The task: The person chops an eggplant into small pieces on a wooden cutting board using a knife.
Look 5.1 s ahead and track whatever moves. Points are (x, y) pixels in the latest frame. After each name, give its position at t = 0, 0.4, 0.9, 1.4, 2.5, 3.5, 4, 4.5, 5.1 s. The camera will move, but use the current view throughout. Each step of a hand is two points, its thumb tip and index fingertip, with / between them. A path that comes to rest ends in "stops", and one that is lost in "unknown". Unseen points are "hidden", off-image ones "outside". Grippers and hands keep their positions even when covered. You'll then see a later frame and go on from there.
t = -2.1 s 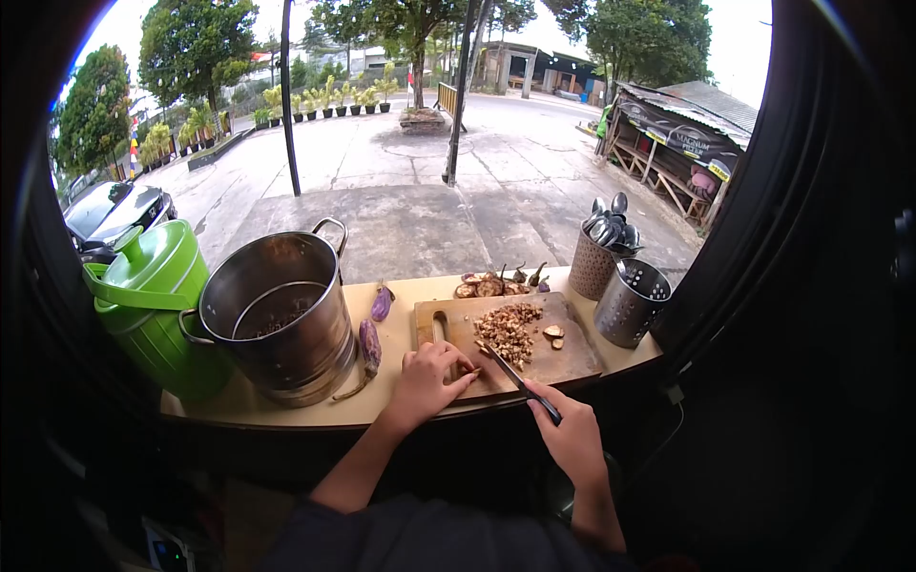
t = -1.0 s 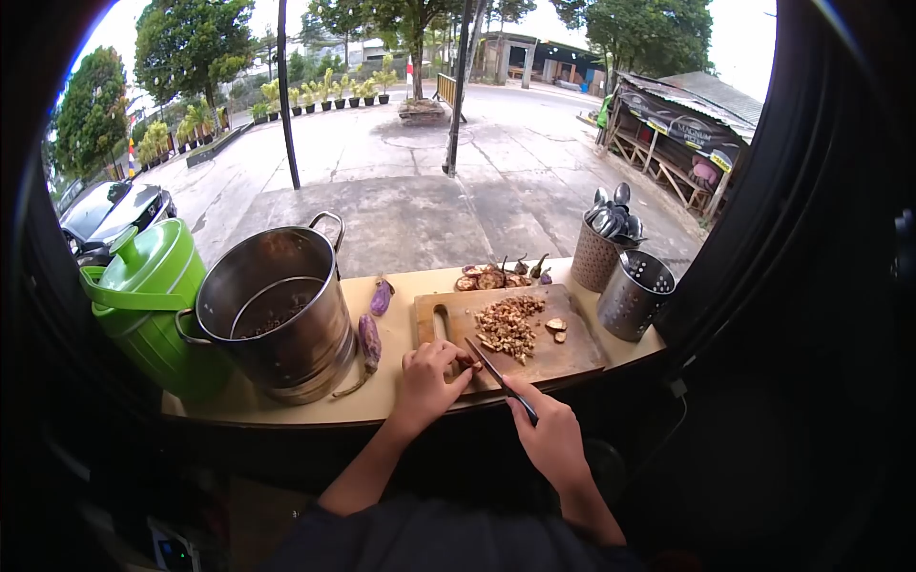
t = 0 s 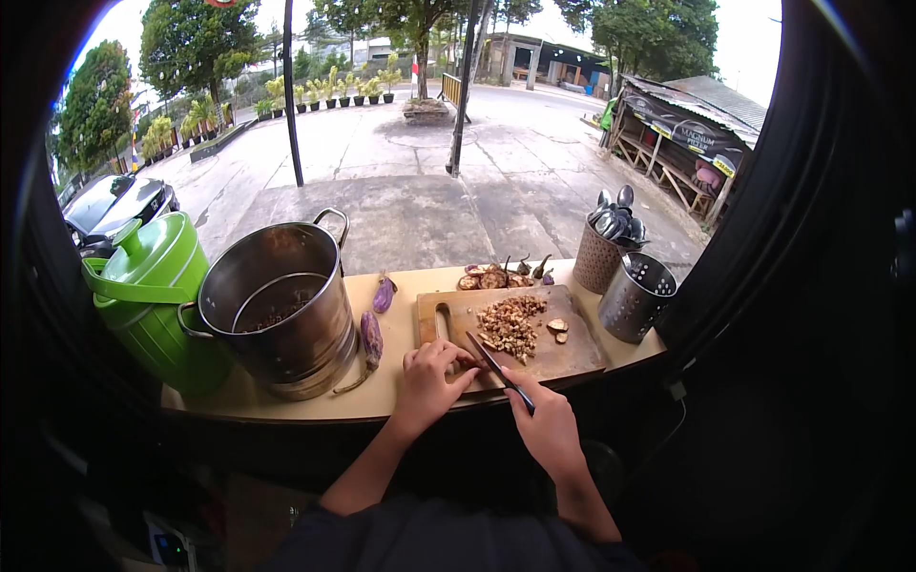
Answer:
black-handled kitchen knife: (502, 375) (493, 379) (484, 372) (496, 376) hidden (506, 383) (496, 382) (489, 368) (508, 381)
small eggplant piece: hidden hidden hidden hidden (476, 338) (474, 357) stops
left hand: (472, 372)/(467, 363) (467, 372)/(460, 359) (469, 373)/(462, 364) (459, 358)/(462, 352) (471, 343)/(470, 332) (471, 365)/(461, 355) stops
right hand: (508, 393)/(509, 371) (500, 399)/(501, 377) (490, 387)/(487, 365) (505, 394)/(505, 372) unknown

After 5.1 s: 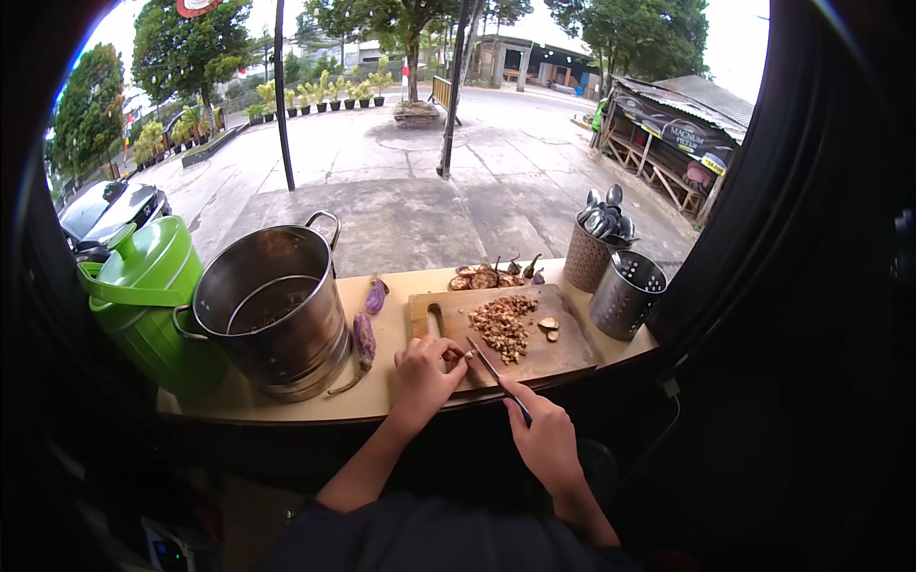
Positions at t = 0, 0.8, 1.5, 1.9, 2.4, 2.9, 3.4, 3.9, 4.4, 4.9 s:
black-handled kitchen knife: (499, 379) (495, 373) (488, 372) (485, 359) (478, 363) (486, 359) (480, 367) stops
right hand: (508, 401)/(507, 378) (505, 391)/(504, 371) (497, 390)/(495, 366) (492, 378)/(490, 355) (488, 390)/(486, 366) (495, 379)/(494, 360) (489, 388)/(487, 363) stops

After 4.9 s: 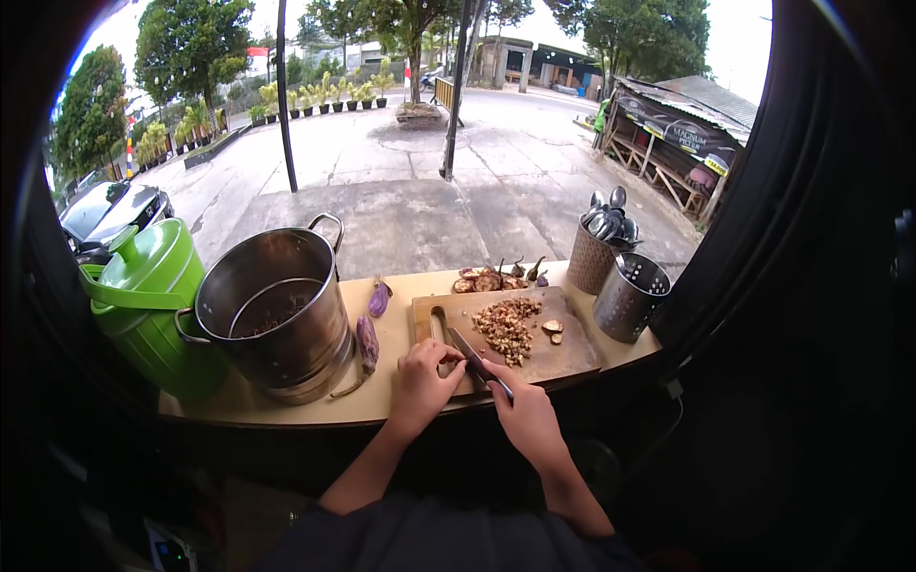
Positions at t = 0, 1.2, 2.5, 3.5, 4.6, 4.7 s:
black-handled kitchen knife: (481, 368) (555, 376) (601, 380) (531, 365) (519, 382) (523, 386)
round eggplant slice: (551, 326) (551, 326) (557, 324) (475, 361) stops
left hand: (462, 364)/(457, 359) (479, 339)/(489, 326) (555, 322)/(553, 321) (474, 360)/(468, 353) (472, 370)/(467, 363) (473, 370)/(468, 362)
right hand: (491, 385)/(488, 362) (561, 389)/(578, 377) (610, 405)/(619, 398) (549, 385)/(549, 366) (534, 404)/(525, 383) (540, 408)/(531, 388)

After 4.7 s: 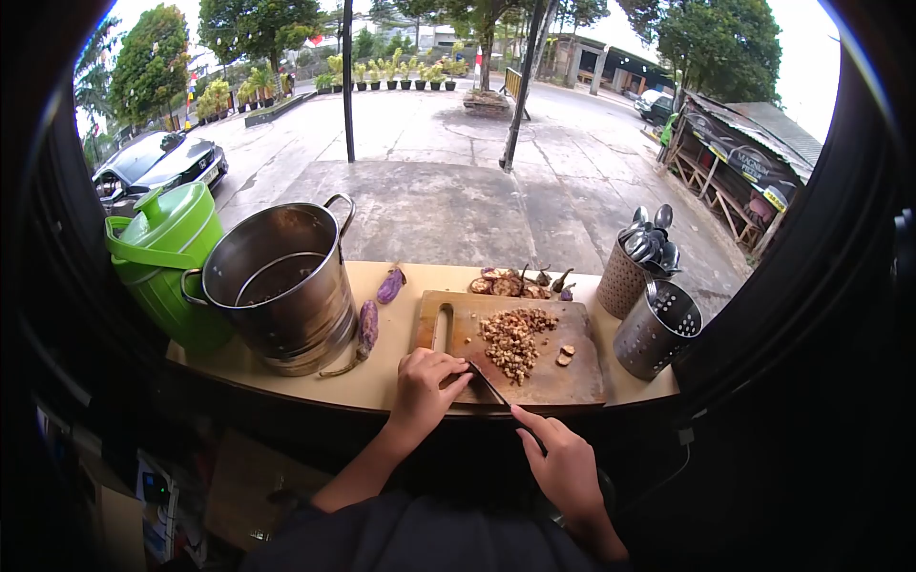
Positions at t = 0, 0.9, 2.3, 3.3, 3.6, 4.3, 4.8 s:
black-handled kitchen knife: (510, 408) (501, 406) (493, 405) (493, 406) (489, 401) (524, 418) (529, 415)
right hand: (522, 435)/(517, 411) (510, 434)/(507, 409) (506, 434)/(504, 409) (507, 437)/(505, 412) (501, 427)/(499, 402) (540, 443)/(541, 419) (537, 441)/(541, 417)

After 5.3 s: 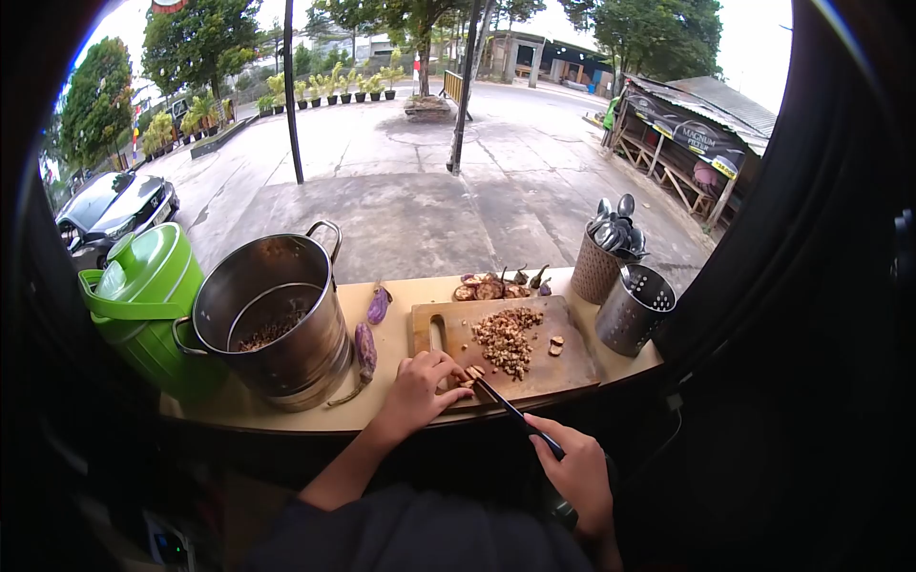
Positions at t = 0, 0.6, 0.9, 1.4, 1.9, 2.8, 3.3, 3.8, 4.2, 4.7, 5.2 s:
black-handled kitchen knife: (518, 415) (506, 410) (491, 389) (492, 409) (479, 389) (477, 386) (477, 397) (474, 394) (485, 398) (479, 402) (508, 395)
right hand: (532, 436)/(531, 414) (520, 432)/(517, 409) (503, 407)/(499, 385) (503, 434)/(500, 406) (488, 410)/(486, 383) (485, 409)/(484, 382) (485, 419)/(484, 393) (483, 418)/(481, 392) (493, 421)/(493, 396) (488, 423)/(488, 398) (514, 423)/(514, 400)

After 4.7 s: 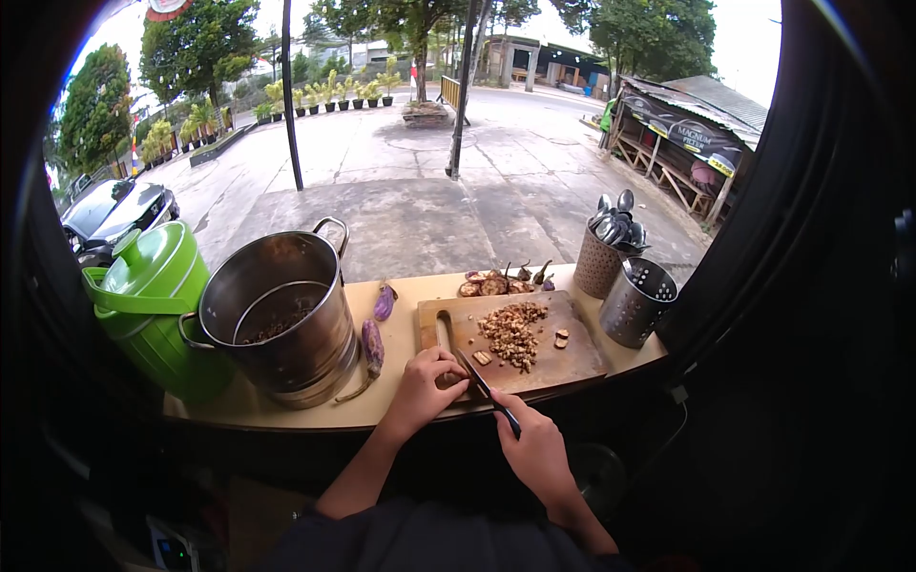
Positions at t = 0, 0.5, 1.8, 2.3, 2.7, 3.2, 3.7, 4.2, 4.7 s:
black-handled kitchen knife: (488, 393) (517, 386) (522, 399) (508, 403) (498, 394) (497, 391) (501, 390) (490, 394) (499, 390)
round eggplant slice: (482, 357) (482, 357) (474, 369) stops
right hand: (497, 415)/(496, 389) (523, 413)/(523, 390) (534, 422)/(533, 399) (519, 431)/(517, 407) (510, 422)/(508, 397) (509, 419)/(506, 394) (513, 417)/(511, 388) (503, 422)/(498, 396) (511, 414)/(511, 390)

